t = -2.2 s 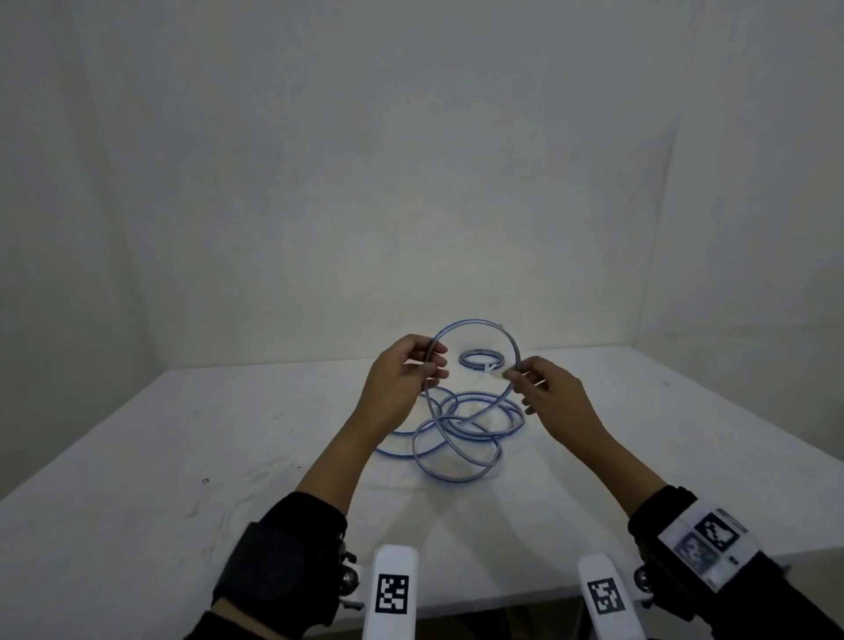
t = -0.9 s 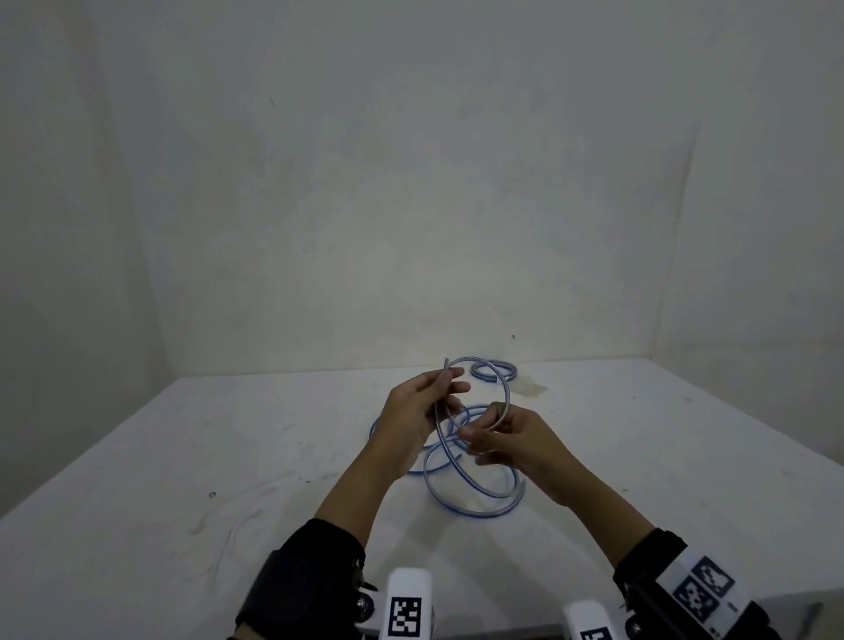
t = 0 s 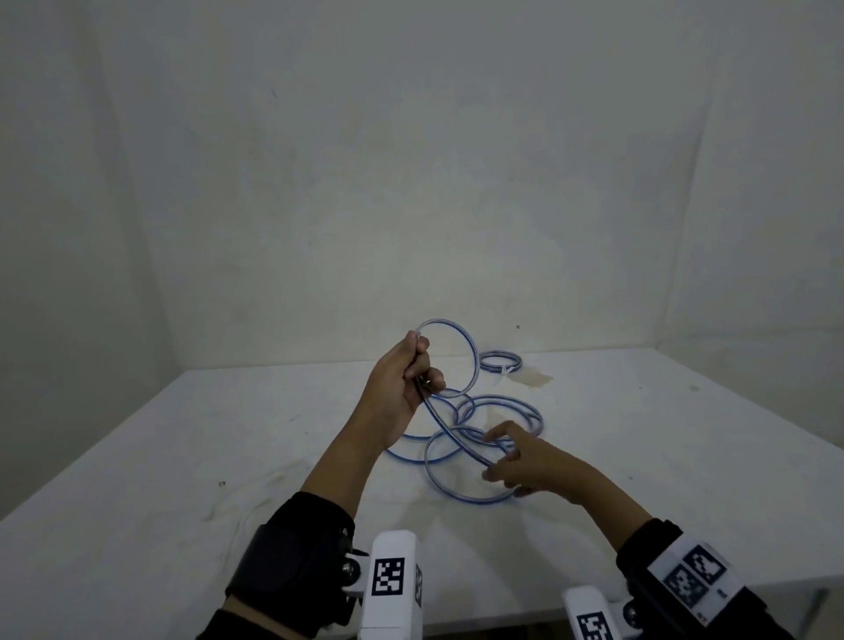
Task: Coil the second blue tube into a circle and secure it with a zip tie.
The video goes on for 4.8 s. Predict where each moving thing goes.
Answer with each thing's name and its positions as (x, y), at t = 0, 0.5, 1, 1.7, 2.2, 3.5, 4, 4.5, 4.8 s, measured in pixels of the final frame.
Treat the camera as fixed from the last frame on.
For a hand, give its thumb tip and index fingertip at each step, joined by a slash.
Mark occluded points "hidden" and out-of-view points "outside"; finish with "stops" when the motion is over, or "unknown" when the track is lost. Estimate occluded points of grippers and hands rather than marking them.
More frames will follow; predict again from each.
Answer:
translucent blue tube: (455, 406) (458, 418) (468, 410) (467, 368) (442, 392) (456, 419) (450, 439) (458, 416) (455, 432)
left hand: (411, 332)/(424, 352) (420, 347)/(422, 371) (412, 347)/(416, 371) (392, 317)/(401, 342) (419, 349)/(421, 375) (440, 348)/(444, 380) (455, 368)/(449, 400) (421, 340)/(417, 380) (454, 351)/(458, 401)
right hand: (479, 471)/(483, 447) (490, 391)/(489, 392) (513, 359)/(523, 333) (527, 296)/(519, 288) (463, 339)/(460, 327) (455, 351)/(453, 356) (461, 376)/(455, 401) (471, 365)/(484, 382) (458, 373)/(477, 392)

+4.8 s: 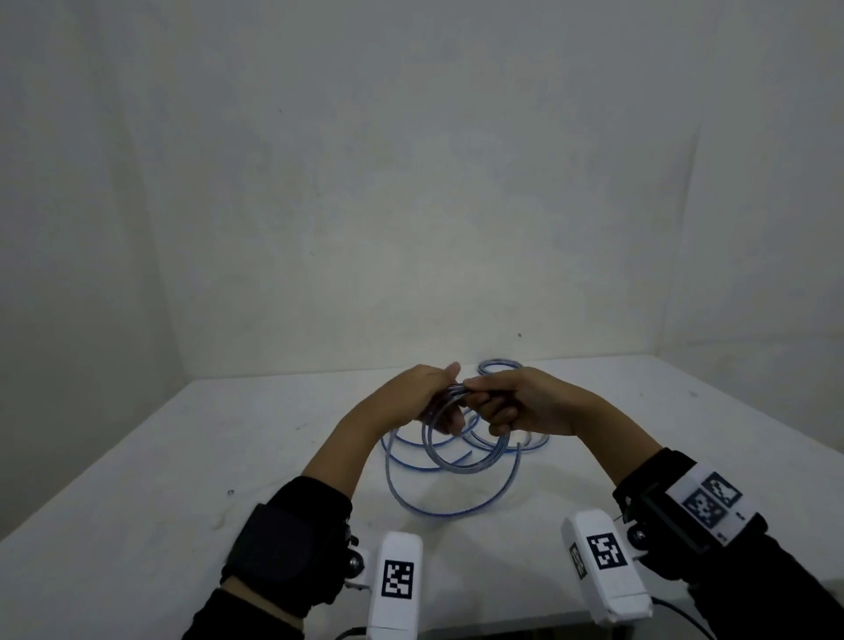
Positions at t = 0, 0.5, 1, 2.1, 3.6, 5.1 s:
translucent blue tube: (463, 438) (440, 405) (430, 384) (443, 442) (451, 430) (445, 442)
left hand: (461, 360)/(465, 408) (404, 334)/(409, 372) (389, 326)/(401, 364) (438, 395)/(432, 426) (434, 396)/(450, 409) (426, 393)/(444, 408)
right hand: (465, 381)/(484, 399) (494, 368)/(496, 400) (454, 429)/(476, 473) (455, 361)/(449, 360) (468, 374)/(454, 398) (449, 381)/(455, 396)

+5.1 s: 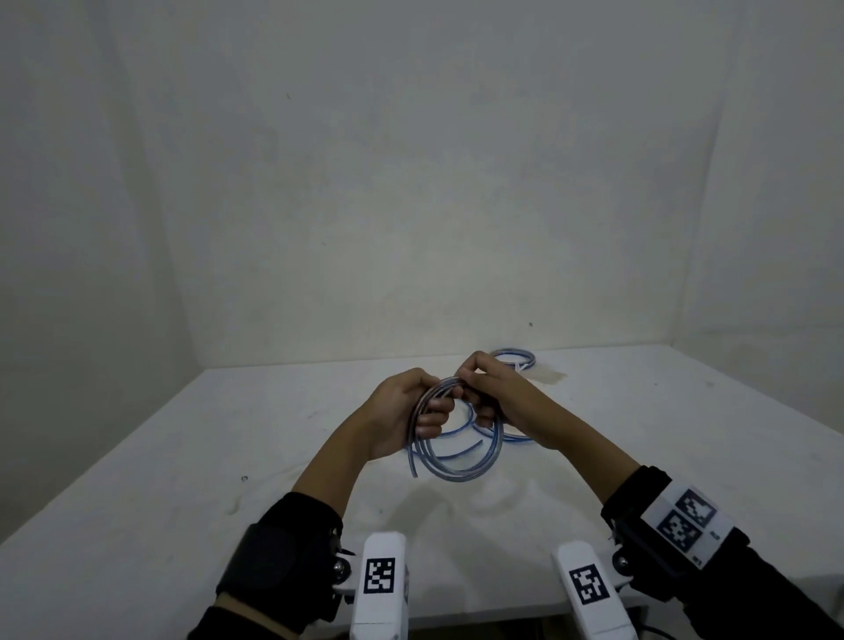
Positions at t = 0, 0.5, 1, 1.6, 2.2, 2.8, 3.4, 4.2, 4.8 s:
translucent blue tube: (456, 430) (453, 413) (450, 412) (457, 444) (438, 437) (347, 456) (226, 462) (265, 448) (343, 412)
white zip tie: hidden hidden hidden hidden hidden hidden (289, 499) (357, 459) (395, 407)
left hand: (437, 381)/(455, 396) (434, 361)/(438, 378) (428, 356)/(444, 365) (447, 376)/(451, 375) (423, 377)/(414, 407) (327, 403)/(343, 424) (207, 415)/(210, 435) (251, 408)/(259, 426) (328, 380)/(342, 399)
right hand: (460, 369)/(466, 384) (466, 359)/(461, 379) (475, 361)/(467, 381) (456, 371)/(464, 412) (436, 388)/(444, 409) (351, 407)/(360, 410) (317, 467)/(301, 466) (362, 467)/(358, 465) (431, 429)/(425, 426)

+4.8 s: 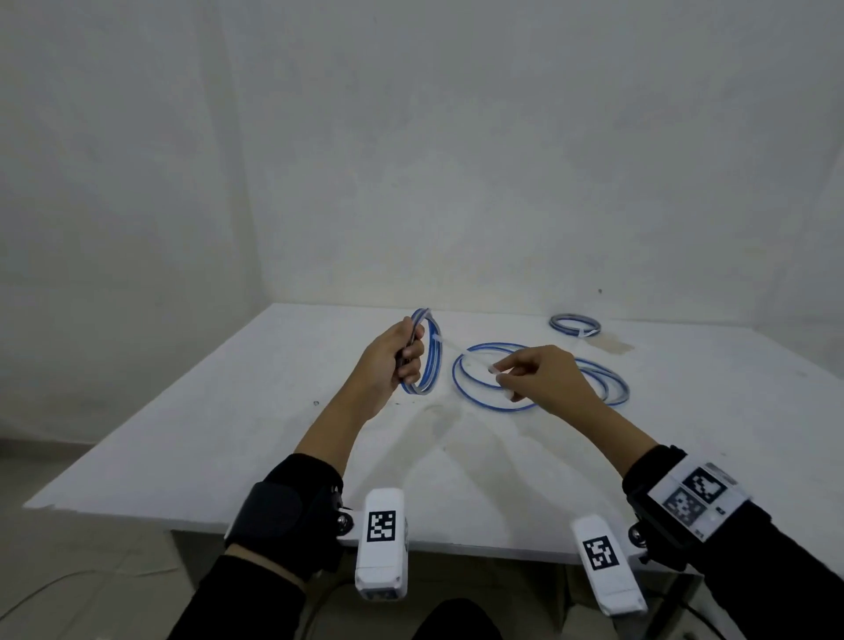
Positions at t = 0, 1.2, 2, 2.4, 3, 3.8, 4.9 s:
translucent blue tube: (421, 351) (452, 372) (481, 385) (486, 390) (493, 392) (494, 392) (513, 397)
white zip tie: (468, 354) (457, 333) (484, 326) (482, 329) (490, 330) (507, 338) (524, 349)
left hand: (409, 318)/(421, 338) (459, 333)/(456, 350) (480, 328)/(498, 332) (482, 328)/(486, 299) (484, 338)/(489, 326) (489, 340)/(496, 335) (510, 337)/(514, 339)
right hand: (502, 379)/(496, 375) (478, 353)/(477, 350) (489, 336)/(486, 340) (494, 337)/(487, 342) (503, 329)/(505, 316) (508, 321)/(507, 309) (522, 322)/(521, 322)

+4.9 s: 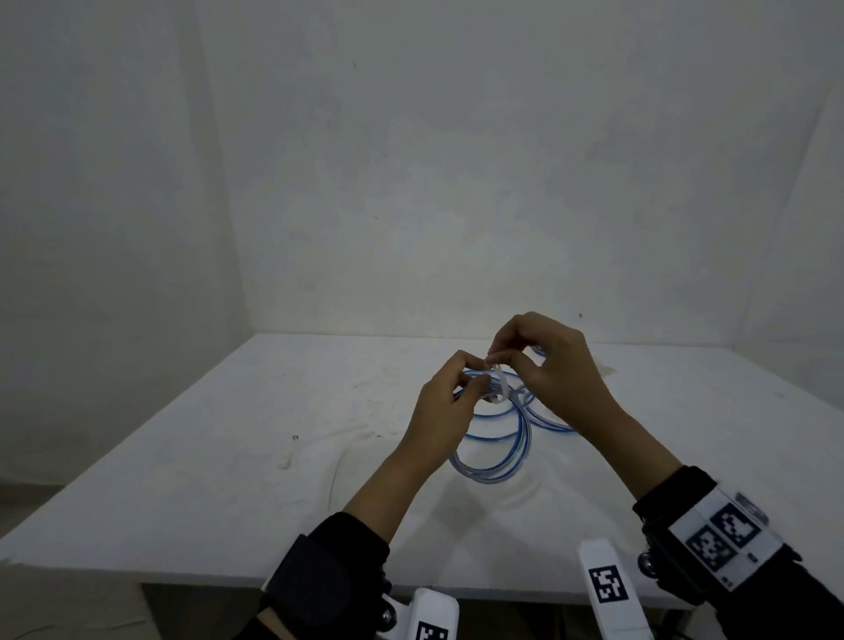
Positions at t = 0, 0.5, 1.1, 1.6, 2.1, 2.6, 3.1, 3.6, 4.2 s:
translucent blue tube: (491, 429) (504, 447) (504, 460) (519, 461) (525, 475) (516, 486) (533, 477) (514, 413) (514, 397)
white zip tie: (500, 380) (503, 382) (504, 400) (511, 381) (517, 384) (510, 401) (532, 390) (529, 344) (575, 378)
left hand: (486, 369)/(490, 370) (489, 372)/(491, 382) (500, 387)/(507, 397) (512, 385)/(505, 400) (519, 399)/(504, 409) (509, 413)/(496, 427) (526, 403)/(526, 420) (492, 369)/(504, 375) (484, 360)/(499, 379)
right hand: (497, 353)/(496, 354) (523, 343)/(511, 342) (501, 358)/(503, 358) (532, 334)/(517, 335) (520, 330)/(515, 333) (504, 355)/(506, 365) (527, 344)/(529, 354) (538, 355)/(515, 372) (581, 374)/(553, 377)

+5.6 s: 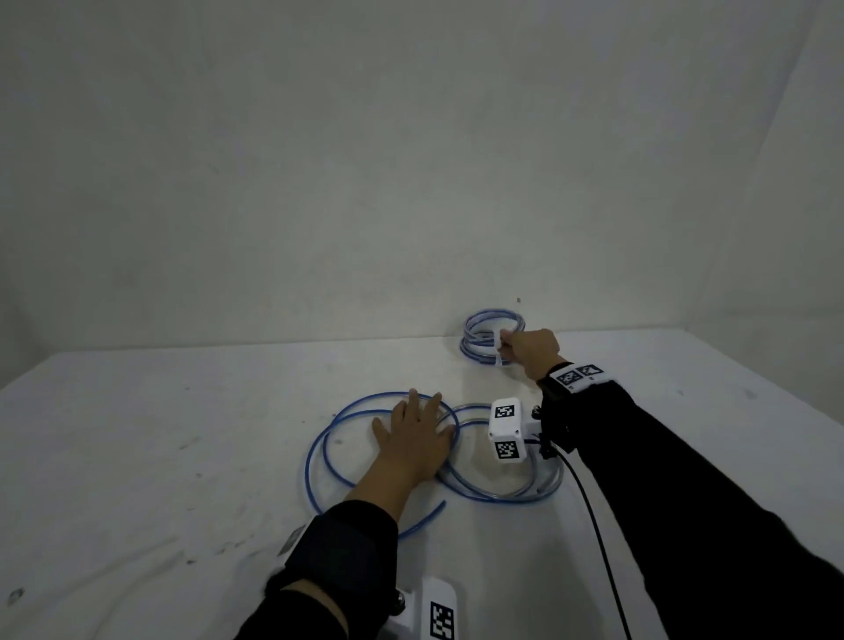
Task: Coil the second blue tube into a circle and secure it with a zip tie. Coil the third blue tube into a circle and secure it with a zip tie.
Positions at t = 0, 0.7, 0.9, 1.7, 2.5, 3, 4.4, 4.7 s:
translucent blue tube: (493, 330) (487, 350) (487, 350) (487, 350) (487, 350) hidden hidden hidden
blue tube: (381, 459) (377, 462) (379, 476) (402, 580) (411, 616) (406, 636) (373, 478) (373, 496)
left hand: (449, 422)/(436, 392) (403, 405)/(421, 395) (374, 430)/(399, 430) (330, 373)/(352, 365) (332, 337)/(285, 300) (378, 367)/(390, 377) (377, 406)/(378, 400) (400, 419)/(409, 402)
right hand: (507, 327)/(503, 333) (480, 375)/(477, 371) (418, 509)/(416, 493) (473, 338)/(475, 347) (467, 358)/(459, 346) (408, 395)/(415, 401) (439, 350)/(391, 337) (443, 347)/(407, 346)

